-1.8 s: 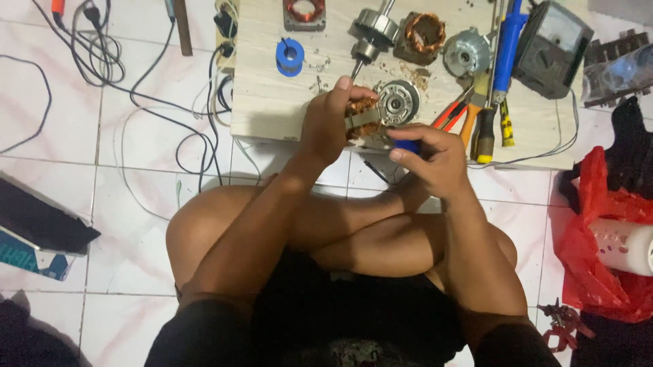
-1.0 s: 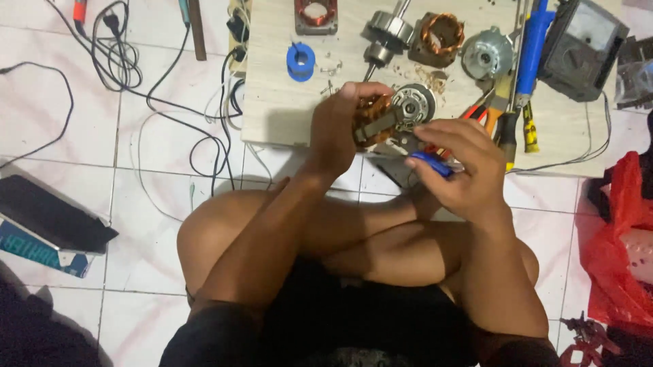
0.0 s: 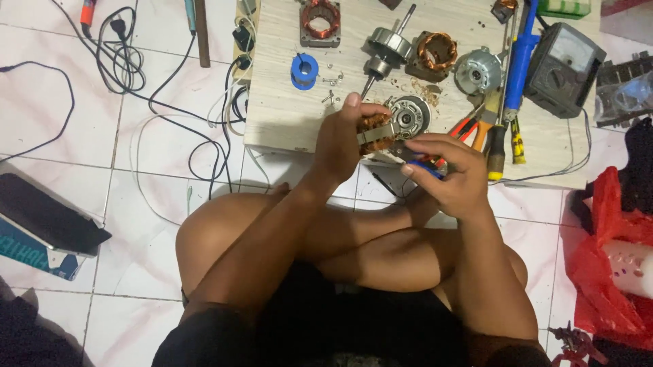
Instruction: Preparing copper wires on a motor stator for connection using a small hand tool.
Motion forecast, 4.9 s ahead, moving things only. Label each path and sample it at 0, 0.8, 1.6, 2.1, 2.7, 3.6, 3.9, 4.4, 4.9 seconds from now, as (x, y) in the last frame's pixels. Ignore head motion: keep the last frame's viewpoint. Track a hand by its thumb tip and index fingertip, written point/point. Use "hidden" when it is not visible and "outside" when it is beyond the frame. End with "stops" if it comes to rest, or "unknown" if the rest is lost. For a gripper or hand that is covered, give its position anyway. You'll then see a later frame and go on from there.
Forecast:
motor stator with copper windings: (375, 134) (374, 127) (362, 117) (362, 123) (366, 130) (369, 129) (375, 127) (373, 125) (364, 121)
blue-handled cutting pliers: (418, 166) (418, 162) (437, 144) (415, 162) (412, 165) (412, 162) (406, 167) (399, 168) (432, 160)
left hand: (359, 92)/(394, 112) (346, 104)/(378, 102) (329, 86)/(368, 90) (328, 94)/(364, 90) (341, 108)/(367, 97) (346, 110)/(371, 98) (351, 105)/(377, 95) (348, 96)/(374, 91) (335, 91)/(368, 95)
right hand: (403, 164)/(410, 145) (399, 165)/(405, 151) (418, 149)/(429, 130) (397, 158)/(414, 135) (397, 162)/(407, 139) (397, 165)/(399, 151) (415, 150)/(406, 156) (419, 153)/(408, 156) (414, 157)/(427, 138)

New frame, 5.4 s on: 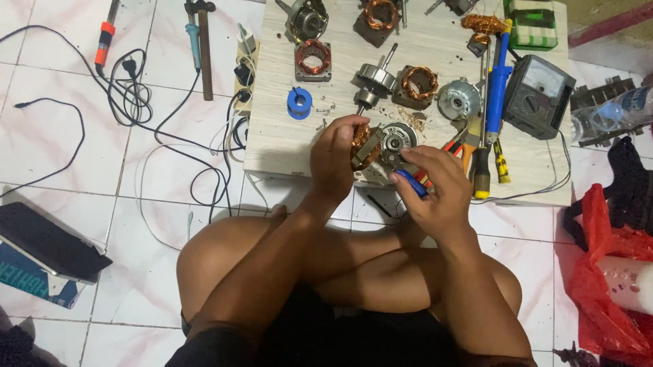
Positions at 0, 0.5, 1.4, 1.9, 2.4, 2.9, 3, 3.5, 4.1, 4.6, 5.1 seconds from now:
blue-handled cutting pliers: (406, 176) (407, 172) (412, 163) (401, 168) (408, 165) (410, 168) (408, 167) (408, 165) (421, 166) (415, 171) (414, 173)
left hand: (346, 129)/(367, 122) (344, 123)/(369, 120) (338, 108)/(375, 131) (334, 105)/(377, 129) (334, 109)/(376, 129) (347, 117)/(377, 128) (349, 118)/(377, 128) (359, 132)/(374, 118) (343, 136)/(365, 123) (336, 121)/(373, 125) (353, 137)/(370, 120)
right hand: (393, 174)/(402, 154) (395, 175)/(399, 161) (398, 159)/(414, 141) (388, 165)/(401, 146) (396, 162)/(409, 143) (397, 164)/(409, 146) (396, 165)/(407, 148) (397, 169)/(400, 155) (411, 167)/(412, 152) (399, 165)/(413, 144) (398, 169)/(407, 150)

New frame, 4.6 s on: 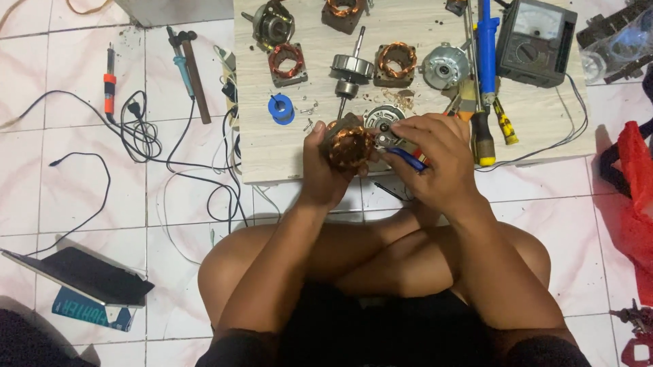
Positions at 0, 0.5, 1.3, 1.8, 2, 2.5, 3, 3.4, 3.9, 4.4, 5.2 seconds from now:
motor stator with copper windings: (348, 145) (349, 144) (353, 151) (349, 147) (345, 146) (350, 149) (352, 150) (350, 149) (344, 154) stops
blue-handled cutting pliers: (401, 154) (400, 156) (399, 153) (415, 142) (414, 140) (402, 158) (400, 156) (397, 150) (412, 153) (403, 163) (401, 163)
left hand: (317, 121)/(359, 116) (333, 133)/(351, 111) (339, 136)/(354, 118) (330, 132)/(354, 116) (322, 131)/(350, 114) (330, 135)/(352, 115) (337, 138)/(354, 117) (334, 135)/(352, 116) (317, 131)/(360, 123) (318, 128)/(368, 132) (321, 126)/(371, 130)
right hand: (384, 151)/(392, 127) (385, 155)/(388, 135) (387, 161)/(387, 147) (398, 145)/(401, 128) (394, 150)/(405, 124) (383, 154)/(391, 131) (384, 156)/(390, 134) (384, 156)/(384, 138) (397, 154)/(405, 128) (383, 164)/(389, 144) (389, 163)/(390, 146)

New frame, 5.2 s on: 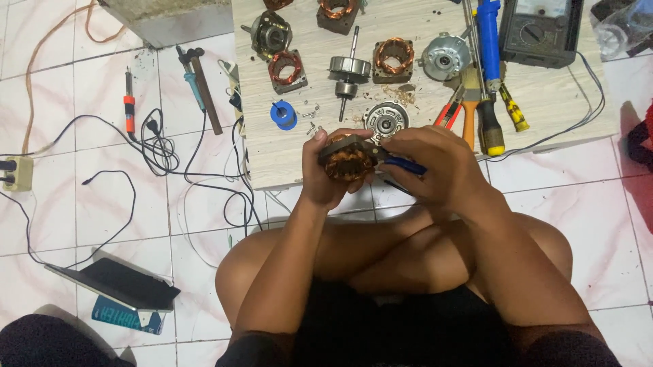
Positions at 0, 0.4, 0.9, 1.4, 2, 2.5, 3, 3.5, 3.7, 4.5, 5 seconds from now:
motor stator with copper windings: (348, 159) (339, 152) (341, 146) (347, 147) (349, 145) (350, 143) (355, 139) (361, 140) stops
blue-handled cutting pliers: (399, 161) (408, 141) (397, 155) (396, 155) (398, 152) stops
left hand: (319, 131)/(370, 131) (309, 128)/(354, 121) (314, 130)/(353, 119) (320, 130)/(351, 117) (316, 122)/(353, 117) (319, 126)/(350, 118) (320, 130)/(353, 120) (330, 130)/(357, 122) (334, 131)/(355, 121) (330, 129)/(357, 121) (332, 132)/(352, 124)
right hand: (387, 162)/(386, 145) (389, 146)/(395, 129) (385, 152)/(390, 131) (379, 155)/(383, 133) (379, 153)/(383, 129) (381, 151)/(385, 131) (378, 152)/(384, 132) (383, 144)/(390, 125) (386, 144)/(392, 124) (388, 142)/(392, 123) (381, 147)/(387, 128)

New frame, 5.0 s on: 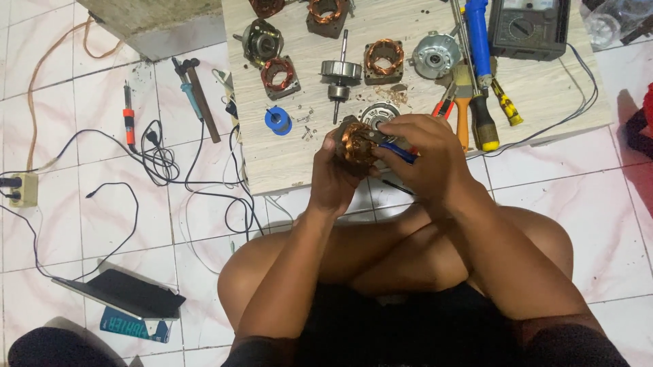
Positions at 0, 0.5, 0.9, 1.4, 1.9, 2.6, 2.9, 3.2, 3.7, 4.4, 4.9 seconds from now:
motor stator with copper windings: (355, 146) (356, 146) (355, 146) (352, 151) (351, 150) (350, 150) (349, 149) (339, 145) (324, 140) (327, 132) (334, 130)
blue-handled cutting pliers: (394, 148) (399, 145) (400, 147) (391, 155) (395, 150) (392, 151) (394, 147) (407, 134) (395, 145) (380, 150) (380, 155)
left hand: (327, 135)/(348, 126) (325, 136)/(347, 127) (325, 138)/(345, 121) (326, 144)/(344, 109) (325, 150)/(342, 111) (329, 152)/(340, 112) (322, 147)/(336, 110) (310, 142)/(329, 108) (294, 138)/(312, 104) (290, 128)/(310, 104) (298, 130)/(314, 105)
right hand: (376, 148)/(381, 129) (383, 143)/(387, 124) (381, 148)/(387, 127) (370, 160)/(376, 137) (378, 151)/(381, 133) (369, 152)/(378, 134) (370, 148)/(375, 135) (387, 135)/(392, 121) (376, 146)/(382, 131) (365, 155)/(361, 129) (363, 158)/(364, 133)

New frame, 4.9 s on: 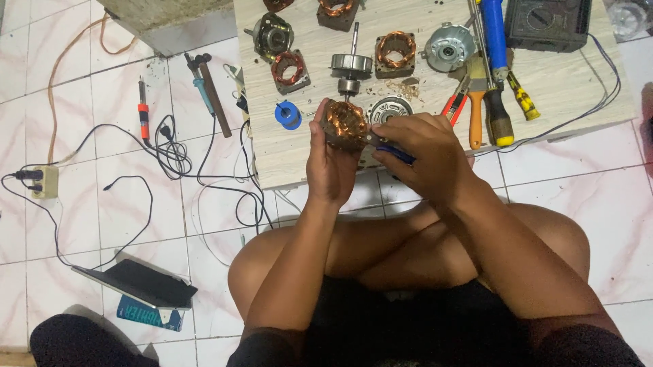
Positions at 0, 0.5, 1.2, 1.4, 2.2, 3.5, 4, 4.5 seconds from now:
motor stator with copper windings: (345, 124) (342, 130) (339, 140) (348, 140) (347, 142) (341, 139) (343, 145) (341, 150)
blue-handled cutting pliers: (391, 150) (385, 158) (382, 171) (367, 183) (385, 169) (384, 166) (381, 169) (381, 172)
left hand: (308, 124)/(325, 98) (312, 128)/(320, 100) (307, 130)/(327, 109) (319, 129)/(341, 110) (298, 118)/(352, 109) (293, 127)/(331, 107) (302, 148)/(336, 118) (298, 160)/(333, 129)
right hand: (373, 152)/(375, 128) (372, 164)/(372, 140) (372, 180)/(369, 157) (360, 197)/(352, 168) (377, 173)/(372, 149) (369, 168)/(371, 149) (372, 174)/(374, 156) (376, 177)/(374, 164)

